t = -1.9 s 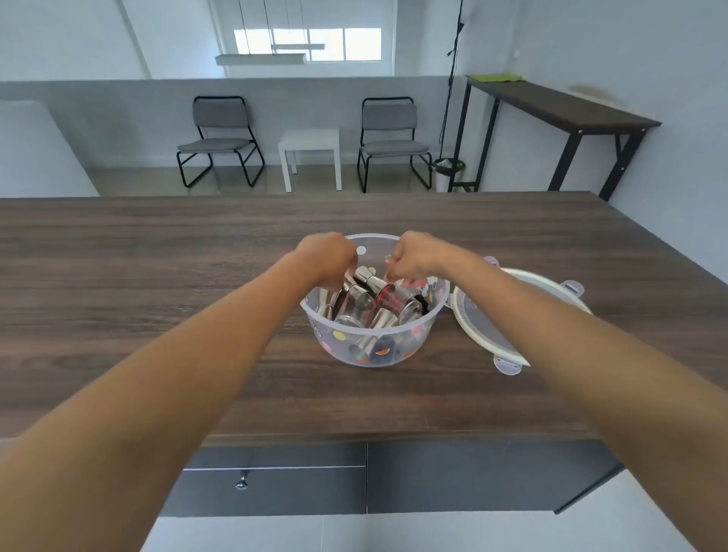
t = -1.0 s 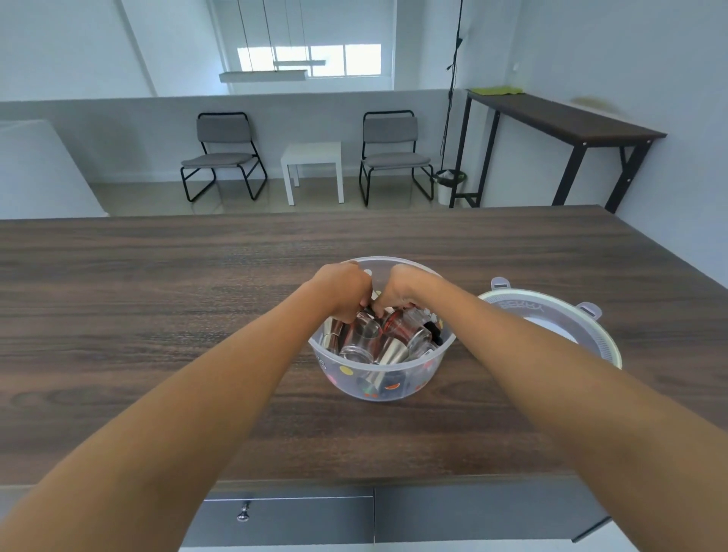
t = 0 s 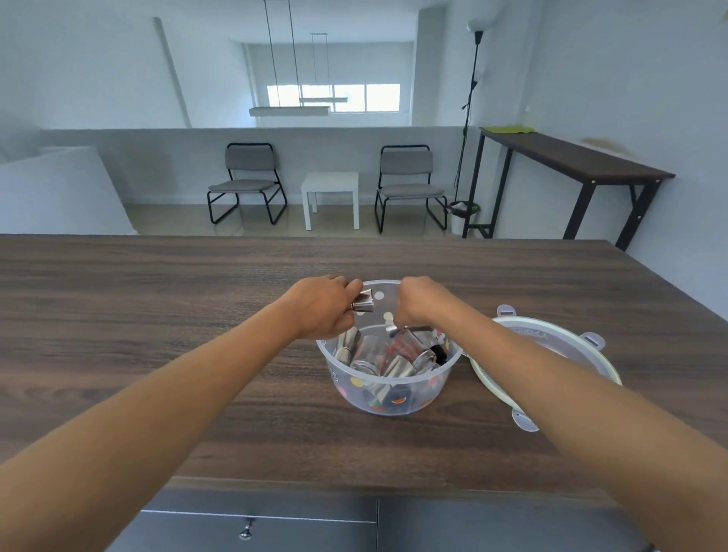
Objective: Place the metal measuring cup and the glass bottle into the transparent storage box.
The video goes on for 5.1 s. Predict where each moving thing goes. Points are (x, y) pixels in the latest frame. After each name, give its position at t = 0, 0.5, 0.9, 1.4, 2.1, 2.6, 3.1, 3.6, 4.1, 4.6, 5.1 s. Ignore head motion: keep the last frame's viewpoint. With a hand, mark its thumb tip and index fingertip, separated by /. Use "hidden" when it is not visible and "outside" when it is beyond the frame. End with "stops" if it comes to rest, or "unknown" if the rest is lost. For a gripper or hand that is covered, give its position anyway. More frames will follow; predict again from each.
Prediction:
steel measuring jigger: (359, 300) (353, 319) (340, 306) (333, 312) (366, 303) (379, 308) (369, 312) (368, 315) (373, 309) stops
steel measuring jigger: (392, 326) (377, 327) (376, 325) (371, 314) (391, 307) (396, 304) stops
steel measuring jigger: (394, 376) (394, 376) (394, 376) (394, 376) (394, 376) (395, 372) (393, 369) (393, 367) (396, 365) (401, 358) (423, 301)
steel measuring jigger: (346, 346) (346, 346) (346, 346) (346, 346) (346, 346) (346, 346) (346, 346) (346, 346) (345, 349) (345, 349) (354, 313)
left hand: (352, 310)/(351, 293) (346, 319)/(348, 300) (350, 328)/(350, 295) (343, 321)/(350, 290) (371, 312)/(363, 288) (377, 316)/(370, 296) (349, 318)/(349, 305) (354, 313)/(357, 307) (353, 322)/(351, 305) (352, 334)/(353, 315) (358, 319)/(352, 302)
right hand: (404, 317)/(410, 313) (410, 310)/(416, 316) (366, 321)/(389, 325) (376, 313)/(382, 310) (403, 305)/(402, 301) (412, 369)/(389, 358) (410, 361)/(383, 353) (412, 362)/(380, 349) (410, 359)/(382, 347) (413, 361)/(400, 339) (413, 297)/(432, 289)

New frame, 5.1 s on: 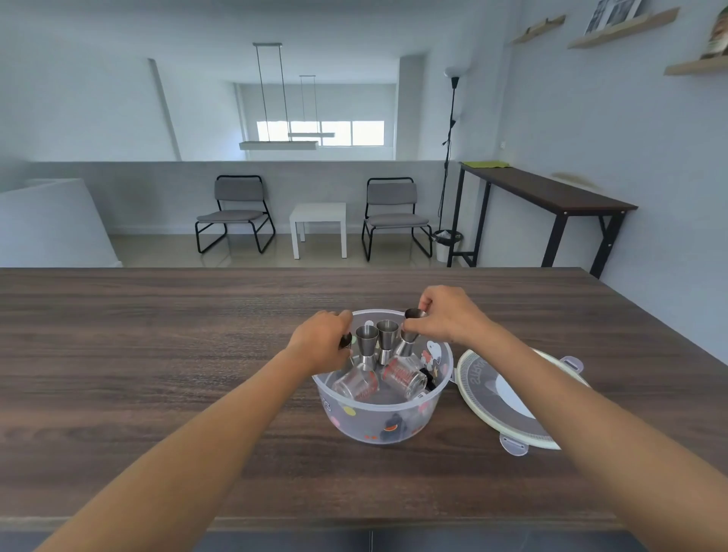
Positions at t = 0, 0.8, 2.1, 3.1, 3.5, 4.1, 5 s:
steel measuring jigger: (411, 330) (418, 328) (393, 338) stops
steel measuring jigger: (345, 343) (373, 350) (355, 346) (329, 355) stops
glass dropper bottle with black cap: (389, 425) (389, 425) (389, 425) (389, 423) (381, 402) (364, 365) (398, 333)
glass dropper bottle with black cap: (424, 374) (424, 374) (424, 374) (426, 377) (424, 381) (428, 362) (416, 344)
left hand: (348, 349)/(342, 332) (387, 336)/(388, 316) (351, 331)/(362, 317) (398, 425)/(381, 423) (378, 408)/(371, 403) (357, 341)/(353, 334) (384, 322)/(383, 314)
right hand: (401, 326)/(419, 318) (412, 329)/(424, 313) (398, 336)/(400, 329) (414, 362)/(419, 357) (416, 372)/(421, 376) (408, 356)/(421, 351) (426, 315)/(437, 310)

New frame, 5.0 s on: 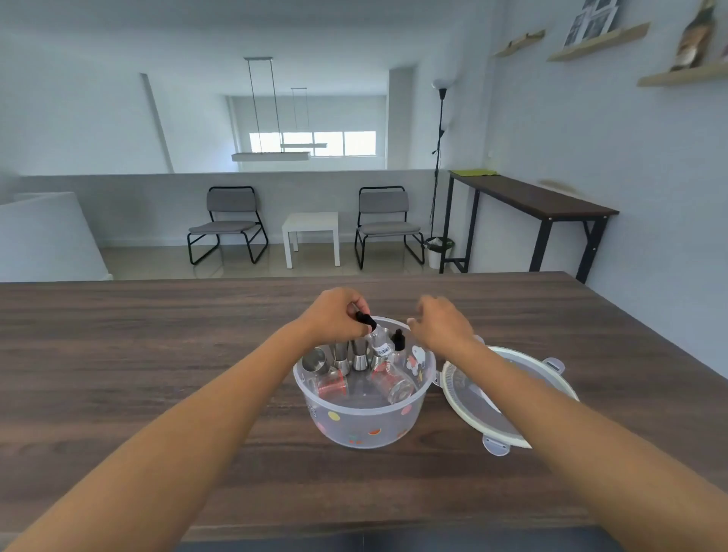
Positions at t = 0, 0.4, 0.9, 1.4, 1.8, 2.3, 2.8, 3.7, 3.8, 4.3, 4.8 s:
steel measuring jigger: (314, 365) (314, 365) (314, 365) (319, 363) (328, 361) hidden hidden hidden hidden hidden hidden
shot glass with red markings: (330, 385) (330, 385) (330, 385) (330, 385) (330, 385) (340, 385) (343, 388) (344, 380) (344, 380) (351, 388) (352, 391)
shot glass with red markings: (392, 384) (392, 384) (392, 384) (392, 384) (392, 384) (393, 384) (382, 384) (375, 374) stops
glass dropper bottle with black cap: (378, 337) (410, 351) (411, 360) stops
left hand: (369, 328)/(368, 320) (405, 344)/(410, 335) (408, 353)/(403, 322) (320, 364)/(314, 357) (324, 353)/(328, 349) (337, 387)/(337, 371) (340, 399)/(335, 379) (343, 394)/(327, 374) (341, 394)/(329, 373) (351, 399)/(331, 380) (349, 382)/(337, 388)
right hand: (411, 320)/(422, 315) (434, 357)/(422, 358) (430, 361)/(418, 359) (432, 358)/(423, 360) (433, 358)/(425, 358) (389, 360)/(388, 356) (381, 379)/(386, 374) (385, 362)/(387, 358) (384, 358)/(384, 356) (405, 328)/(410, 327) (431, 365)/(422, 362)

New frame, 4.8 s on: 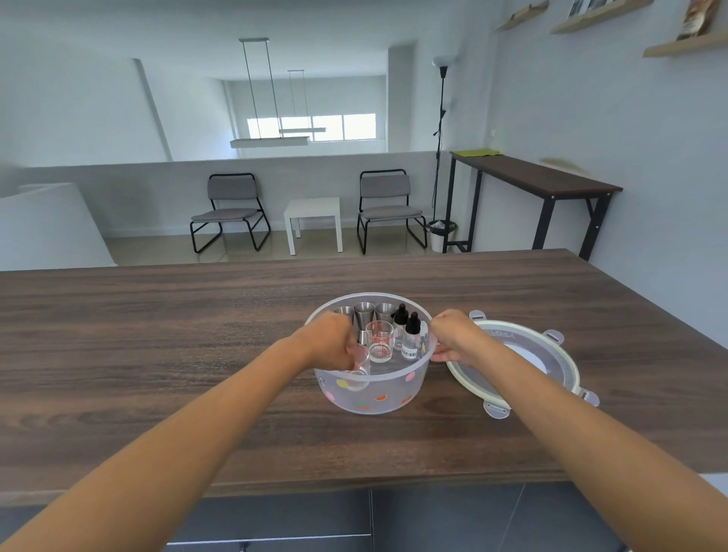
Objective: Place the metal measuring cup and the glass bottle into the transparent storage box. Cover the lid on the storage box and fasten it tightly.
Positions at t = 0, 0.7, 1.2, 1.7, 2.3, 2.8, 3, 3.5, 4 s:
round clip-on lid: (512, 363) (512, 363) (512, 363) (510, 364) (541, 348) (550, 310) (518, 300) (405, 299) (370, 328)
shot glass with red markings: (357, 362) (356, 347) (356, 346) (356, 346) (356, 346) (356, 346) (356, 346) hidden hidden
left hand: (354, 353)/(343, 359) (339, 336)/(337, 345) (386, 320)/(377, 325) (484, 369)/(472, 359) (496, 359)/(477, 340) (458, 256)/(488, 285) (461, 269)/(469, 280) (353, 284)/(343, 289) (310, 323)/(301, 337)
right hand: (433, 336)/(424, 333) (436, 340)/(427, 334) (465, 315)/(463, 320) (559, 373)/(564, 365) (607, 376)/(602, 371) (625, 325)/(622, 305) (597, 309)/(593, 290) (465, 301)/(463, 294) (437, 318)/(428, 313)

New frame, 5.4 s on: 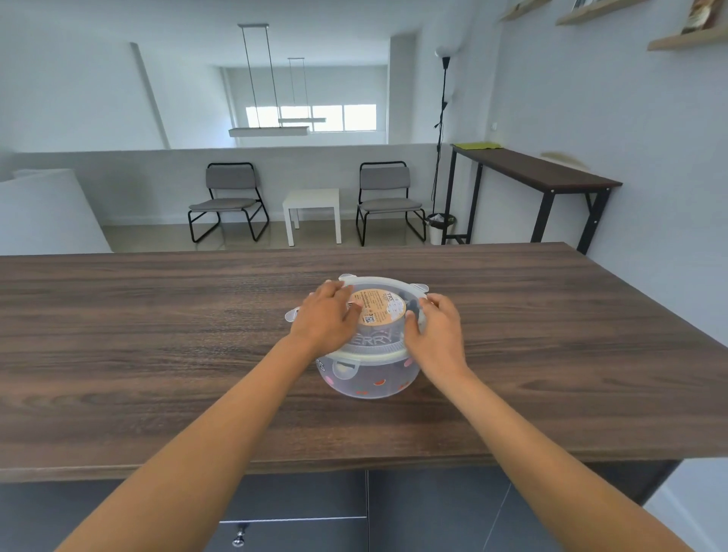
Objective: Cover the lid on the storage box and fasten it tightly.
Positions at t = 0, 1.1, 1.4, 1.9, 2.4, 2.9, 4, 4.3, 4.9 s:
left hand: (358, 301)/(349, 284) (366, 317)/(362, 296) (365, 316)/(363, 296) (366, 316)/(362, 295) (357, 307)/(359, 293) (356, 353)/(355, 334) (331, 324)/(317, 305) (326, 321)/(315, 312) (325, 322)/(312, 316)
right hand: (411, 313)/(417, 306) (406, 329)/(442, 313) (414, 300)/(416, 284) (405, 295)/(410, 286) (382, 322)/(371, 303) (384, 326)/(367, 307) stops

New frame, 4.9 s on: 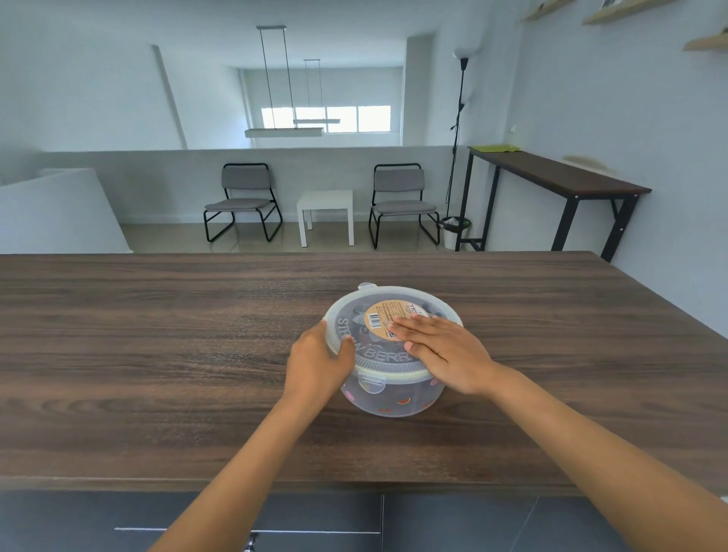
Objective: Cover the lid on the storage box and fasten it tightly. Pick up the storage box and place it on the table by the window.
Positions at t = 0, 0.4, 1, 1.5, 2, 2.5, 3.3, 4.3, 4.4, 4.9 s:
transparent round storage box: (392, 362) (392, 362) (392, 362) (392, 362) (392, 362) (388, 364) outside hidden hidden hidden
round clip-on lid: (392, 331) (393, 331) (392, 337) (394, 334) (393, 332) (386, 331) outside hidden hidden hidden
left hand: (347, 334)/(333, 327) (365, 325)/(361, 301) (365, 325)/(361, 302) (365, 327)/(362, 304) (363, 325)/(351, 302) (351, 330)/(353, 332) outside unknown
right hand: (407, 341)/(388, 323) (394, 315)/(382, 300) (368, 290)/(361, 297) (373, 307)/(371, 289) (423, 334)/(456, 313) (413, 336)/(420, 340) (58, 426)/(87, 409) unknown

